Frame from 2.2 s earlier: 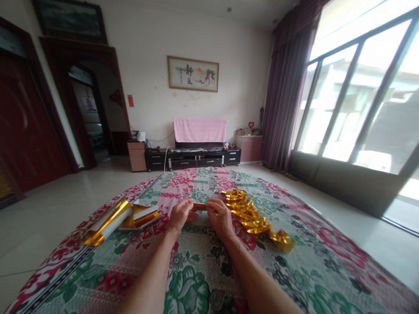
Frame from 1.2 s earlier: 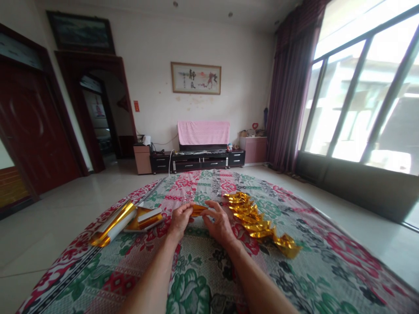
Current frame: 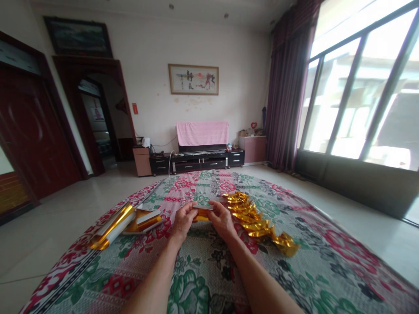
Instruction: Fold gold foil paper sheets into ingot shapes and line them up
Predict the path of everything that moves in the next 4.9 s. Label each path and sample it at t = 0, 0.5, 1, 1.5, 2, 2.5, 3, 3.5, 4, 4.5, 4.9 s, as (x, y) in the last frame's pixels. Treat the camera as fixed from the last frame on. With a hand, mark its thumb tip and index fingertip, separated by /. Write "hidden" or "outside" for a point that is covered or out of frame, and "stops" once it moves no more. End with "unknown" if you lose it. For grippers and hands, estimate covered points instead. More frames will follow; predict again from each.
gold foil sheet with white backing: (202, 213) (202, 211) (202, 212) (202, 212) (202, 213) (203, 214) (206, 209) stops
left hand: (198, 209)/(197, 203) (199, 208)/(198, 202) (200, 208)/(196, 198) (199, 208)/(196, 198) (200, 209)/(197, 200) (199, 208)/(197, 200) (196, 205)/(195, 200) (203, 215)/(208, 208) (205, 216)/(210, 212) (207, 215)/(208, 212) (207, 214)/(205, 209)
right hand: (208, 210)/(208, 203) (207, 208)/(205, 203) (207, 208)/(202, 206) (206, 209)/(201, 207) (205, 211)/(203, 214) (204, 214)/(202, 214) (209, 208)/(206, 205) stops

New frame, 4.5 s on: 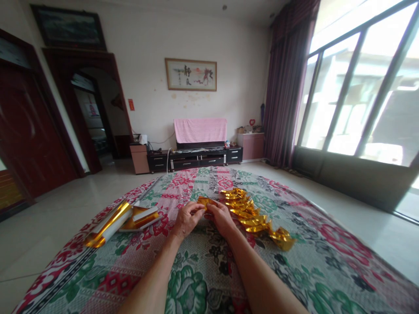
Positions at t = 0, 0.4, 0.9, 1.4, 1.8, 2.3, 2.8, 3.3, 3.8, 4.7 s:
left hand: (204, 211)/(206, 208) (204, 210)/(203, 206) (203, 208)/(197, 192) (203, 208)/(196, 193) (204, 209)/(197, 194) (203, 209)/(197, 194) (203, 208)/(198, 195) (203, 207)/(196, 195) (203, 207)/(196, 195) (200, 208)/(200, 209)

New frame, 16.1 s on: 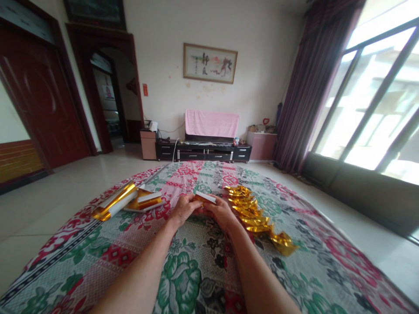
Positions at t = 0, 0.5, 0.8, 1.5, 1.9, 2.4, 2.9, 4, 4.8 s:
left hand: (203, 202)/(204, 201) (203, 205)/(202, 200) (201, 204)/(199, 195) (197, 200)/(198, 192) (197, 199)/(198, 194) (205, 200)/(204, 201) (200, 201)/(197, 202) (200, 198)/(200, 200) (202, 200)/(202, 201)
right hand: (204, 204)/(203, 197) (204, 204)/(204, 197) (204, 205)/(204, 199) (205, 204)/(205, 198) (209, 202)/(209, 196) (207, 203)/(207, 198) (205, 204)/(205, 198) (204, 203)/(203, 200) (211, 198)/(206, 195)

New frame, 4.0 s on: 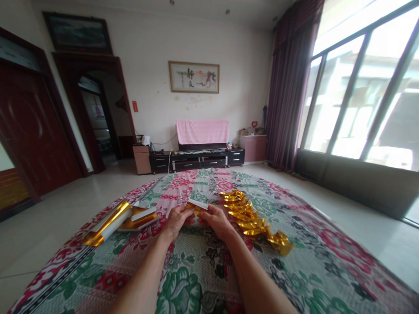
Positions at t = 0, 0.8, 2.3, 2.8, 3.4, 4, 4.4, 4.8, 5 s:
right hand: (199, 213)/(198, 209) (206, 207)/(201, 204) (204, 212)/(204, 202) (206, 205)/(203, 202) (205, 206)/(208, 208) (203, 208)/(204, 208) (205, 206)/(207, 206) (204, 208)/(206, 207) (202, 208)/(204, 209)

